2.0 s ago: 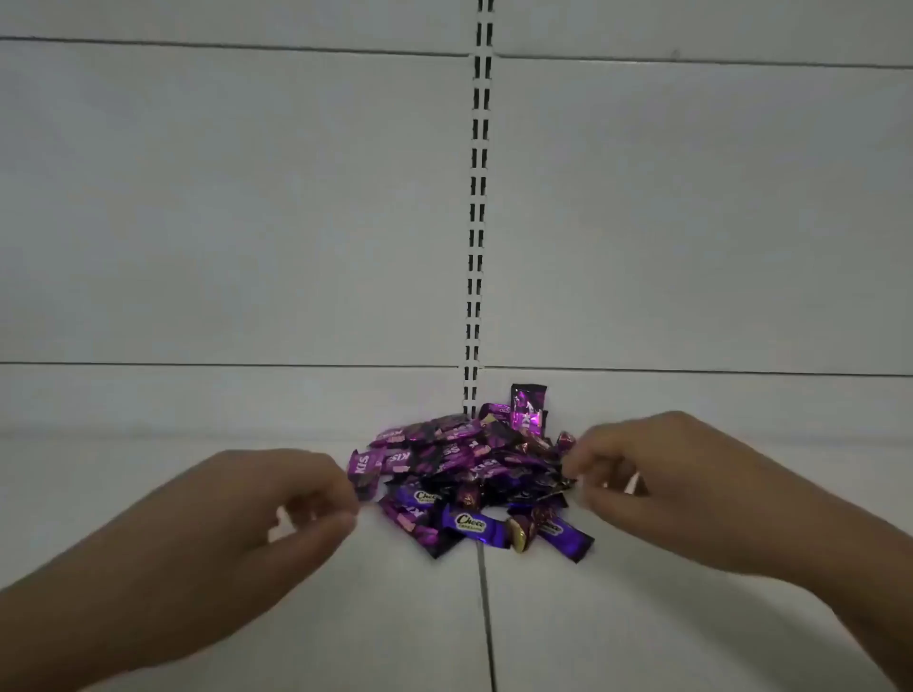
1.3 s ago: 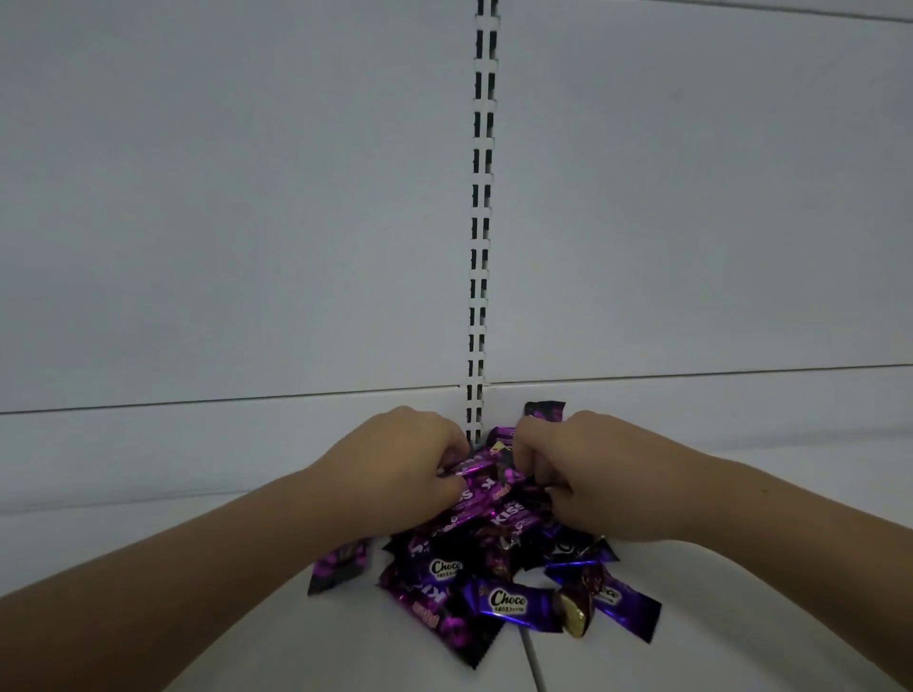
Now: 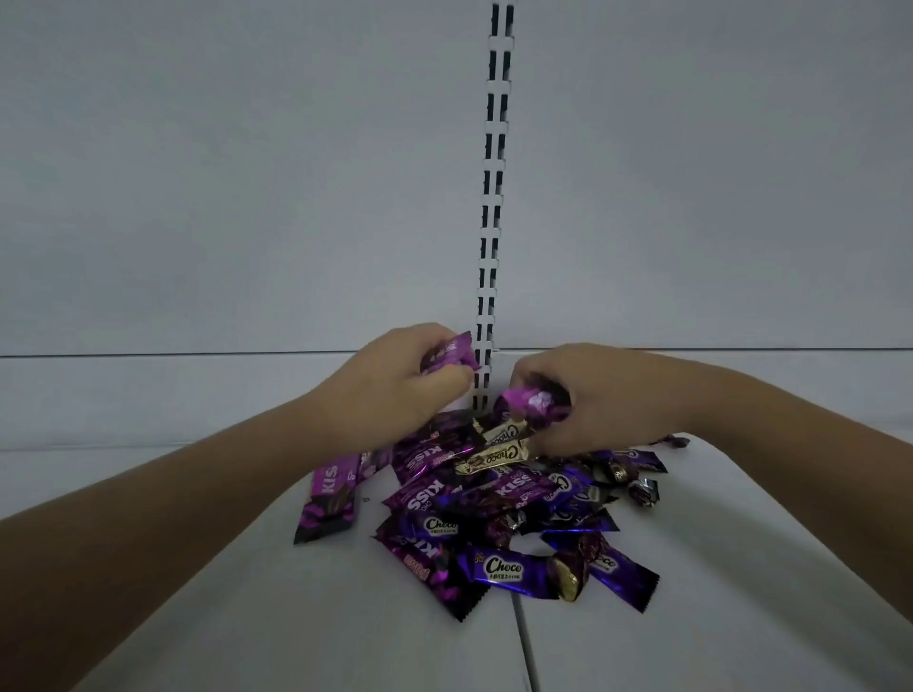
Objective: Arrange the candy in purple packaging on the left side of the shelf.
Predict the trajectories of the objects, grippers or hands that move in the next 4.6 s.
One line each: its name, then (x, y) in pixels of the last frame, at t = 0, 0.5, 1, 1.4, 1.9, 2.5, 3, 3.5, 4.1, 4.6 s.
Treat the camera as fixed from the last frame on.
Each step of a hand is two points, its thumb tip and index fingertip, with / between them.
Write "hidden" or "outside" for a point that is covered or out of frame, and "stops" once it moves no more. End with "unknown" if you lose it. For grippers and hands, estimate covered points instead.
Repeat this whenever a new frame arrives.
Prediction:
bunch of purple KISS candy packets: (449, 357) (405, 385) (399, 466) (396, 391) (410, 427) (466, 433) (477, 399) (278, 421) outside outside
bunch of purple KISS candy packets: (535, 402) (511, 444) (478, 412) (439, 418) (455, 423) (544, 390) (528, 364) (375, 387) outside outside
left hand: (469, 364)/(463, 377) (443, 395)/(403, 408) (404, 490)/(373, 484) (411, 411)/(389, 404) (423, 447)/(411, 434) (471, 466)/(450, 437) (485, 423)/(465, 404) (314, 461)/(295, 416) outside outside
right hand: (523, 442)/(518, 412) (501, 480)/(507, 463) (470, 437)/(475, 416) (435, 435)/(440, 405) (456, 442)/(446, 414) (542, 415)/(566, 396) (505, 392)/(543, 356) (361, 431)/(357, 373) outside outside

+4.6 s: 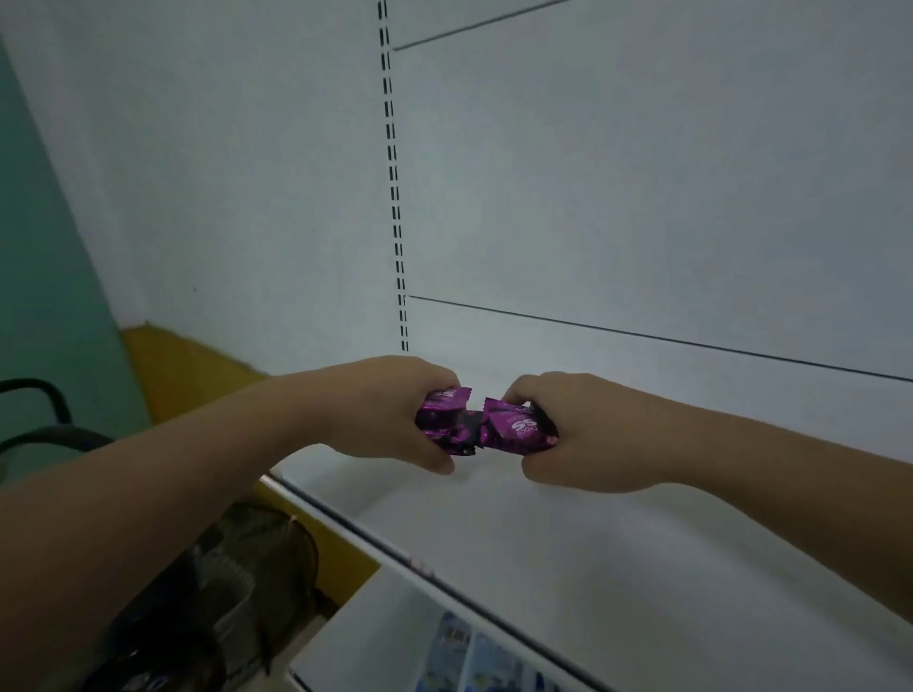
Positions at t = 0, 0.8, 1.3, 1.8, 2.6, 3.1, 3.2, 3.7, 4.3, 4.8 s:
bunch of purple KISS candy packets: (447, 419) (419, 347) (410, 357) (403, 383) hidden hidden hidden hidden hidden hidden
bunch of purple KISS candy packets: (516, 425) (451, 368) (432, 370) (445, 387) hidden hidden hidden hidden hidden hidden
left hand: (460, 461)/(450, 424) (435, 394)/(454, 342) (451, 334)/(456, 349) (436, 326)/(473, 325) outside outside outside outside outside outside
right hand: (519, 453)/(499, 420) (425, 393)/(462, 335) (390, 386)/(432, 345) (438, 406)/(488, 352) outside unknown

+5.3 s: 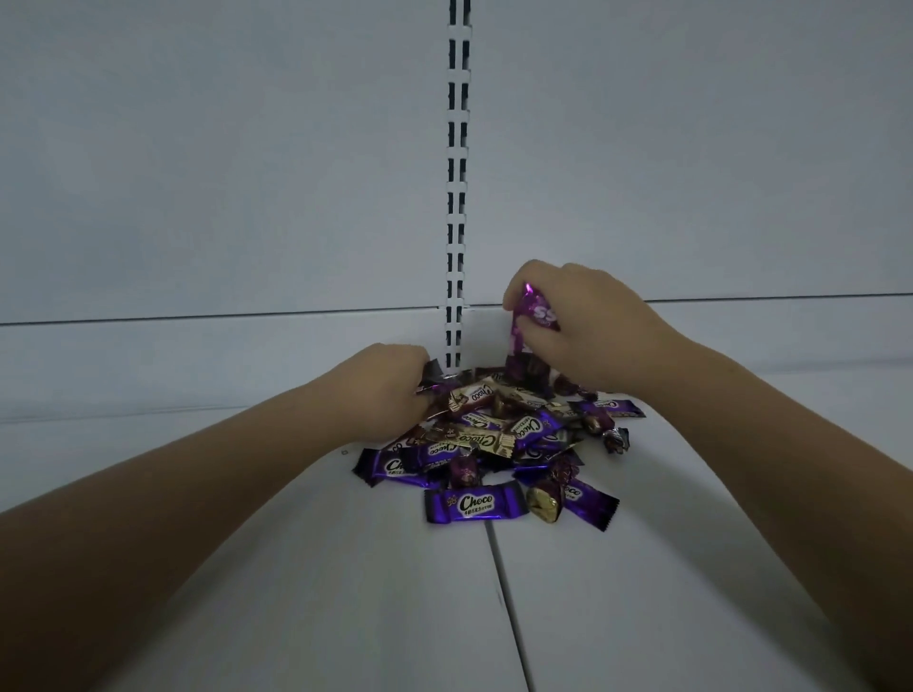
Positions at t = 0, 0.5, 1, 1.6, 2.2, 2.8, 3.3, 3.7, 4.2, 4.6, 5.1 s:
bunch of purple and black KISS candy packets: (434, 380) (439, 378) (427, 365) (465, 376) (451, 358) (446, 338) (454, 382) (439, 333) (482, 386) (460, 380) (375, 423)
bunch of purple KISS candy packets: (532, 325) (502, 368) (526, 339) (538, 327) (549, 362) (558, 320) (534, 369) (606, 362) (556, 384) (536, 357) (432, 394)
left hand: (440, 386)/(425, 383) (430, 403)/(425, 405) (417, 387)/(408, 386) (465, 387)/(456, 394) (447, 376)/(440, 385) (469, 371)/(444, 353) (459, 425)/(452, 397) (452, 386)/(436, 374) (492, 425)/(474, 392) (467, 407)/(446, 389) (400, 453)/(371, 431)
right hand: (516, 315)/(504, 302) (490, 406)/(509, 392) (528, 365)/(544, 366) (528, 360)/(532, 350) (530, 408)/(514, 387) (525, 363)/(524, 340) (518, 403)/(520, 387) (589, 407)/(617, 392) (540, 429)/(552, 406) (513, 373)/(513, 374) (422, 433)/(424, 407)

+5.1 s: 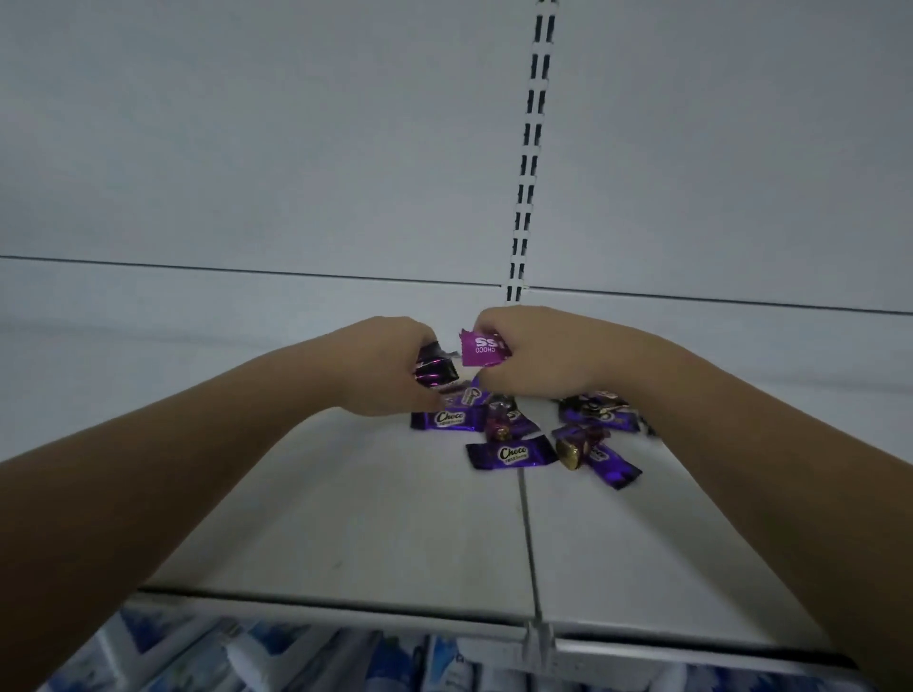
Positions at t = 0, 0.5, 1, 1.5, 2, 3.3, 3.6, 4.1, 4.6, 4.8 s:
bunch of purple and black KISS candy packets: (435, 367) (64, 390) outside outside outside outside outside hidden hidden hidden
bunch of purple KISS candy packets: (484, 347) (80, 372) outside outside outside hidden outside hidden hidden hidden
left hand: (452, 396)/(431, 373) (95, 434)/(95, 401) outside outside outside outside outside (197, 511)/(275, 447) (445, 449)/(443, 423) (488, 427)/(490, 402)
right hand: (472, 379)/(476, 361) (107, 400)/(109, 379) outside outside outside outside outside (197, 517)/(279, 430) (490, 448)/(512, 414) (543, 417)/(555, 403)

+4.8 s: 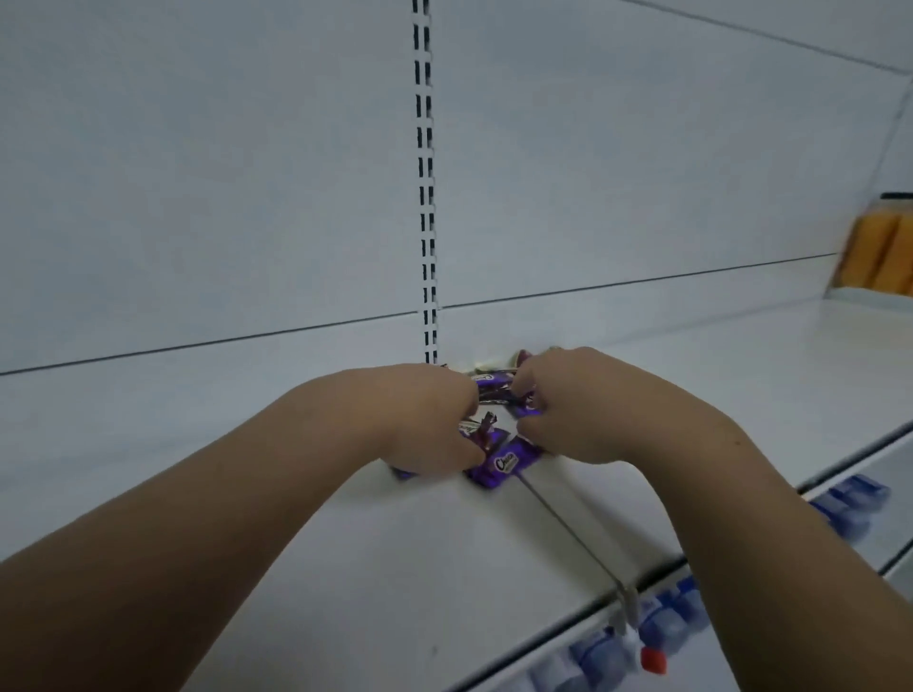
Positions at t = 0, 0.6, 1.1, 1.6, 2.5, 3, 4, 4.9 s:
handful of round maroon foil candies: (482, 432) (516, 415) (488, 386) (466, 363) (563, 342) (507, 365) outside outside
handful of maroon and gold foil candies: (548, 447) (558, 447) hidden hidden hidden (518, 364) outside hidden
left hand: (485, 444)/(464, 422) (520, 437)/(496, 436) (447, 344)/(439, 363) (445, 372)/(437, 368) (546, 349)/(531, 348) (479, 384)/(459, 396) outside outside
right hand: (524, 418)/(521, 404) (518, 438)/(536, 423) (579, 347)/(563, 357) (546, 351)/(558, 350) (552, 342)/(566, 327) (488, 390)/(489, 374) outside outside

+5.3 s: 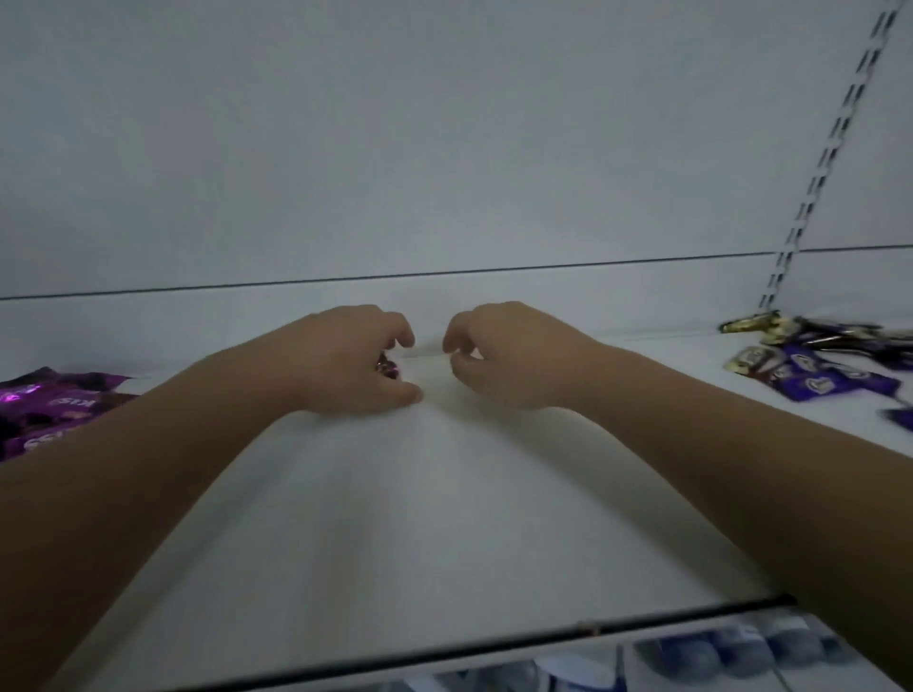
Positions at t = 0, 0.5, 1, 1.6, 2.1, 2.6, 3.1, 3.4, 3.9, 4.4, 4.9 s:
bunch of gold and brown Choco bars: (752, 324) (752, 324) (752, 324) (757, 323) (757, 323) (755, 325) (761, 295) (763, 333) (776, 304) (820, 332) (836, 337)
bunch of gold and brown Choco bars: hidden hidden (851, 317) hidden hidden (814, 325) (874, 265) (855, 317) (888, 278) outside (904, 314)
left hand: (430, 388)/(421, 338) (670, 392)/(650, 363) (835, 359)/(772, 341) (774, 312)/(753, 312) (746, 309)/(760, 309) (755, 314)/(754, 318) (792, 293)/(783, 281) (819, 335)/(778, 330) (805, 294)/(784, 296) (889, 351)/(856, 347) (901, 352)/(871, 351)
right hand: (450, 347)/(441, 340) (746, 356)/(731, 349) (862, 325)/(809, 306) (843, 300)/(803, 302) (836, 306)/(797, 304) (828, 318)/(813, 323) (862, 288)/(844, 282) (865, 320)/(872, 330) (885, 283)/(897, 284) (911, 333)/outside (885, 337)/(877, 332)

